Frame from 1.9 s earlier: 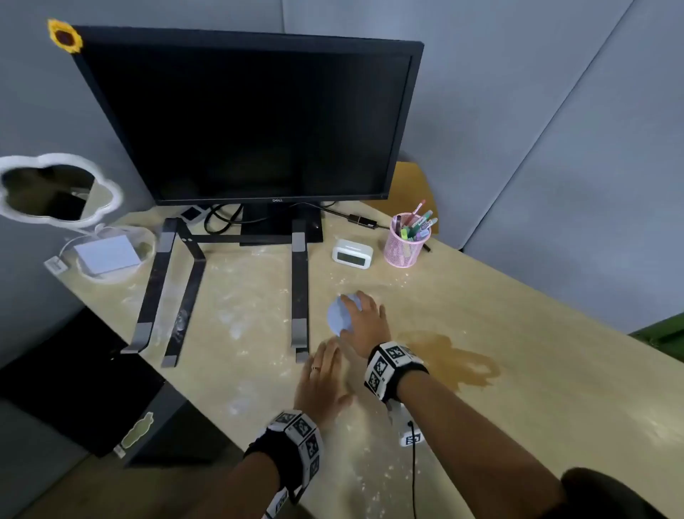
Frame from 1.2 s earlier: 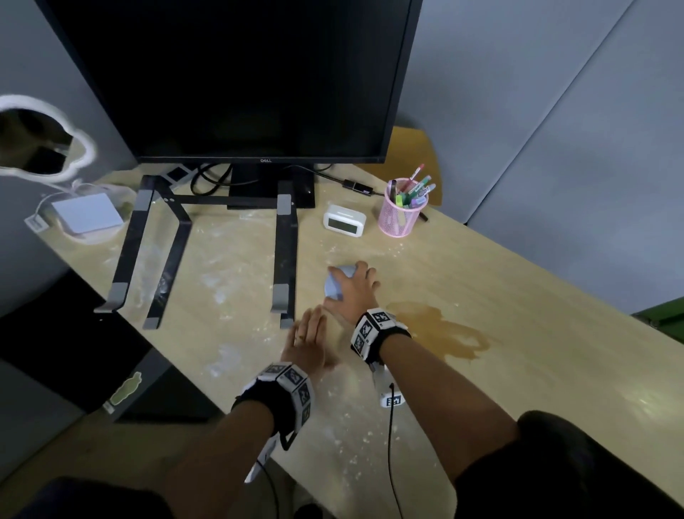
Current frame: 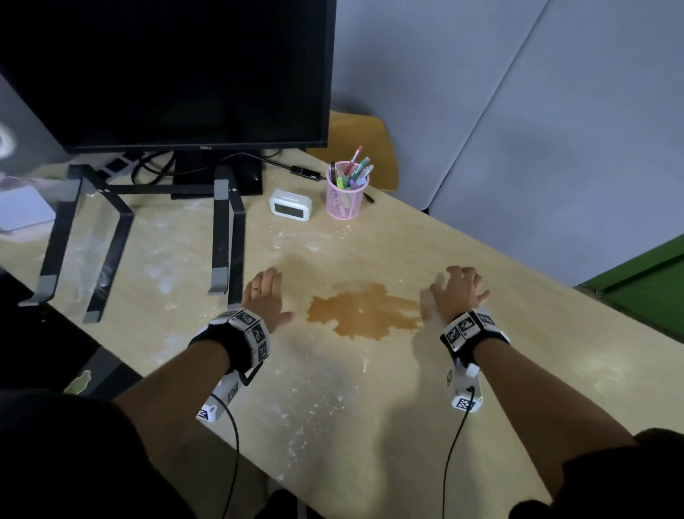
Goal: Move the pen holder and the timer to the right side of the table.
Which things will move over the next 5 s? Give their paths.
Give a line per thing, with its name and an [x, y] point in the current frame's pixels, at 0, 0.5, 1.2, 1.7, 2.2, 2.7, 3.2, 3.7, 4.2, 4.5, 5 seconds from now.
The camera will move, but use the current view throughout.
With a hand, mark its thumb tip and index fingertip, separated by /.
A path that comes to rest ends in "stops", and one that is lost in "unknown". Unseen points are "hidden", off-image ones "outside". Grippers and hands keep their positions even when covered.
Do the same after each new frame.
round light-blue coaster: hidden hidden hidden [472, 328] [472, 328] [494, 331] [508, 349] stops
pink pen holder with pens: [345, 194] [345, 193] [363, 197] [496, 254] [514, 283] stops
white digital timer: [290, 205] [290, 205] [290, 205] [290, 205] [290, 205] [290, 205] [290, 205] [298, 218] [424, 280] [478, 323] [561, 322]
left hand: [293, 313]/[278, 272] [287, 307]/[284, 258] [288, 305]/[284, 258] [287, 303]/[284, 258] [283, 305]/[285, 260] [285, 304]/[285, 260] [278, 223]/[286, 188] [287, 225]/[293, 205] [400, 277]/[419, 261] [441, 338]/[464, 302] [444, 396]/[460, 345]
right hand: [437, 285]/[449, 273] [333, 208]/[368, 173] [345, 196]/[380, 181] [479, 246]/[523, 245] [475, 297]/[539, 301] [467, 333]/[513, 332] [463, 321]/[470, 308] [455, 329]/[462, 312] [409, 289]/[427, 259] [470, 334]/[480, 322] [558, 331]/[574, 323]

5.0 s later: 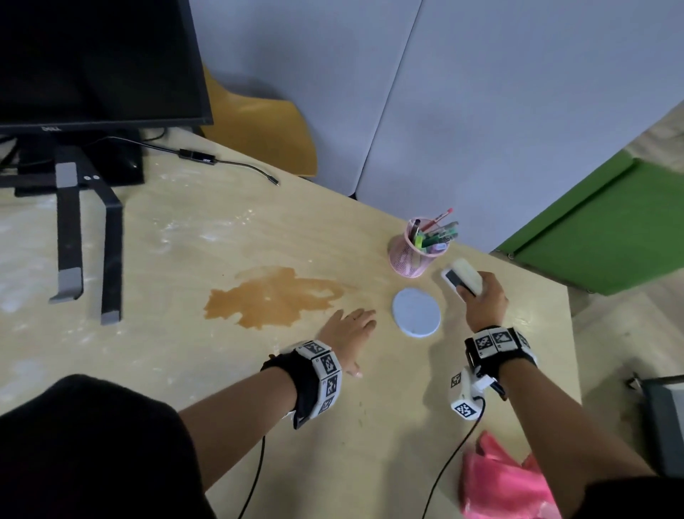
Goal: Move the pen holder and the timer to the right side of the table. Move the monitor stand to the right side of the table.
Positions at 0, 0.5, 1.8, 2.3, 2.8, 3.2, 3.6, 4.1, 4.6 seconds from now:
white digital timer: [463, 279] [449, 286] stops
black metal monitor stand: [48, 209] [48, 209] outside outside outside outside outside outside outside
left hand: [359, 370]/[373, 317] [357, 366]/[369, 315] outside outside [57, 375]/[45, 372] [267, 419]/[254, 409] [341, 436]/[324, 427] [323, 419]/[310, 414] [373, 425]/[357, 420]
right hand: [460, 288]/[474, 278] [443, 299]/[463, 277] [60, 247]/[87, 226] [106, 264]/[118, 255] [289, 354]/[293, 351] [453, 445]/[459, 446] [507, 487]/[512, 479] [485, 462]/[490, 456] [533, 488]/[543, 480]

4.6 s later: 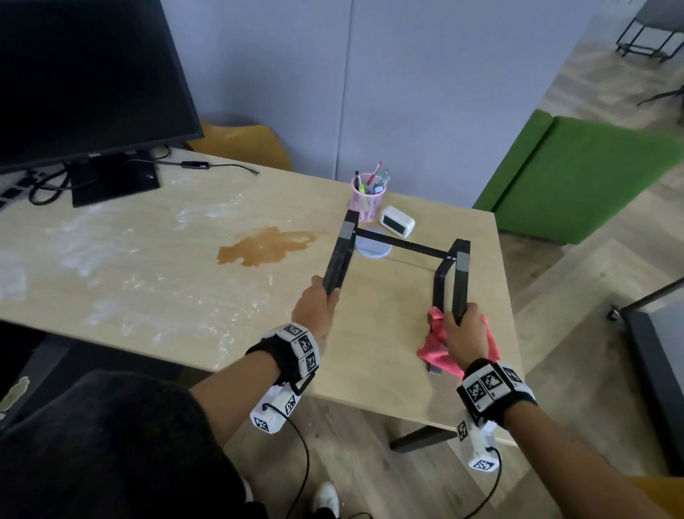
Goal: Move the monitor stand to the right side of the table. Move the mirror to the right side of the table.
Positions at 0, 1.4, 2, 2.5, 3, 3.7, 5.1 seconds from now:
black metal monitor stand: [399, 270] hidden hidden hidden hidden hidden [357, 269]
white flower-shaped mirror with tray base: outside outside outside outside outside outside [262, 135]
left hand: [336, 287]/[328, 291] [2, 304]/outside [8, 305]/outside [12, 306]/outside [10, 308]/outside [12, 307]/outside [195, 284]/[182, 252]
right hand: [448, 311]/[459, 311] outside outside outside outside outside [259, 165]/[265, 171]

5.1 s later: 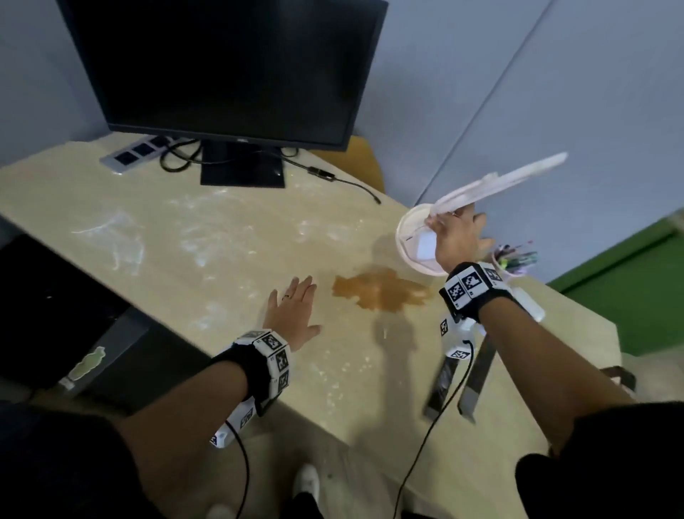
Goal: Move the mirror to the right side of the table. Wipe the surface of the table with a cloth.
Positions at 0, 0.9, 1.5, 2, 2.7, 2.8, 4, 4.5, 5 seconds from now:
white flower-shaped mirror with tray base: [470, 199] [479, 204] [474, 210] [475, 213] [483, 210] [489, 211] [479, 215] stops
pink-red cloth: hidden hidden hidden hidden hidden hidden [603, 498] [593, 487] [506, 489]
left hand: [321, 323]/[313, 280] [427, 362]/[425, 320] [435, 358]/[435, 320] [429, 353]/[433, 318] [411, 353]/[414, 318] [408, 352]/[410, 317] outside/[495, 482] outside/[495, 485] [462, 494]/[449, 459]
right hand: [431, 217]/[429, 224] [447, 221]/[442, 225] [443, 224]/[445, 227] [449, 229]/[453, 223] [439, 228]/[438, 227] [433, 227]/[432, 229] outside/[579, 494] outside/[563, 510] [464, 477]/[456, 459]

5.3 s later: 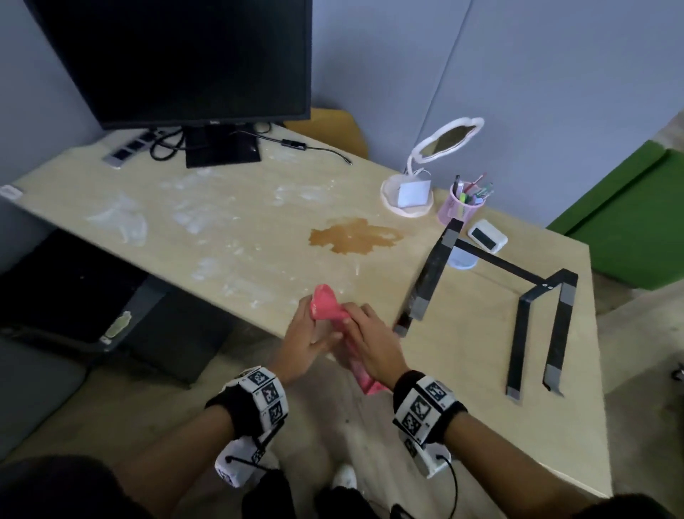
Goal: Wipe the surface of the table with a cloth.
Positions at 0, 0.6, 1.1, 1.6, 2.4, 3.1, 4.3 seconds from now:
pink-red cloth: [342, 332] [302, 324] [296, 323] [284, 322] [307, 226] [314, 288] [311, 275]
left hand: [345, 329]/[332, 297] [282, 296]/[279, 301] [282, 301]/[281, 294] [273, 301]/[274, 287] [282, 238]/[285, 227] [292, 283]/[274, 290] [287, 285]/[283, 265]
right hand: [345, 318]/[337, 310] [322, 291]/[330, 303] [320, 326]/[336, 325] [304, 325]/[305, 332] [338, 242]/[330, 233] [321, 290]/[349, 277] [341, 271]/[354, 259]

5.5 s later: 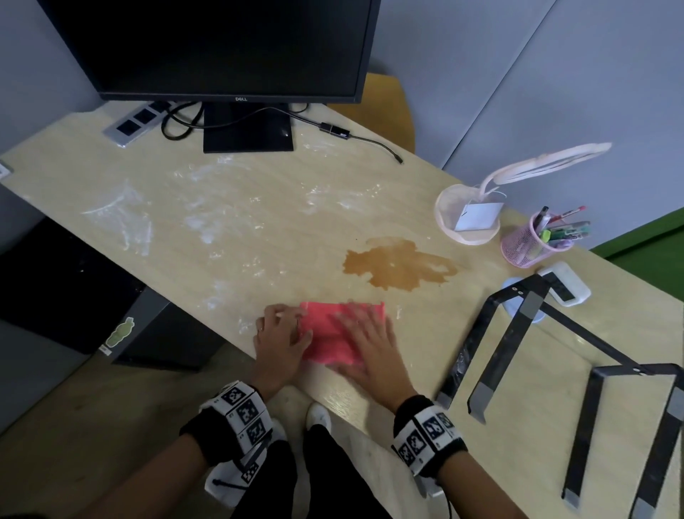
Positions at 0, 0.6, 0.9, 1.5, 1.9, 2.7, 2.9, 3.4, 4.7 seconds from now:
pink-red cloth: [340, 332] [424, 275] [486, 258] [463, 264] [406, 249] [375, 273] [389, 285] [423, 291] [397, 289]
left hand: [311, 329]/[303, 314] [307, 287]/[305, 265] [320, 291]/[319, 263] [321, 292]/[316, 272] [324, 294]/[320, 270] [324, 294]/[318, 267] [324, 294]/[318, 268] [341, 310]/[331, 272] [331, 308]/[327, 281]
right hand: [329, 359]/[337, 314] [433, 268]/[421, 271] [472, 253]/[492, 238] [447, 254]/[463, 243] [390, 239]/[399, 221] [364, 283]/[351, 276] [382, 298]/[367, 281] [429, 284]/[418, 273] [374, 279]/[403, 270]

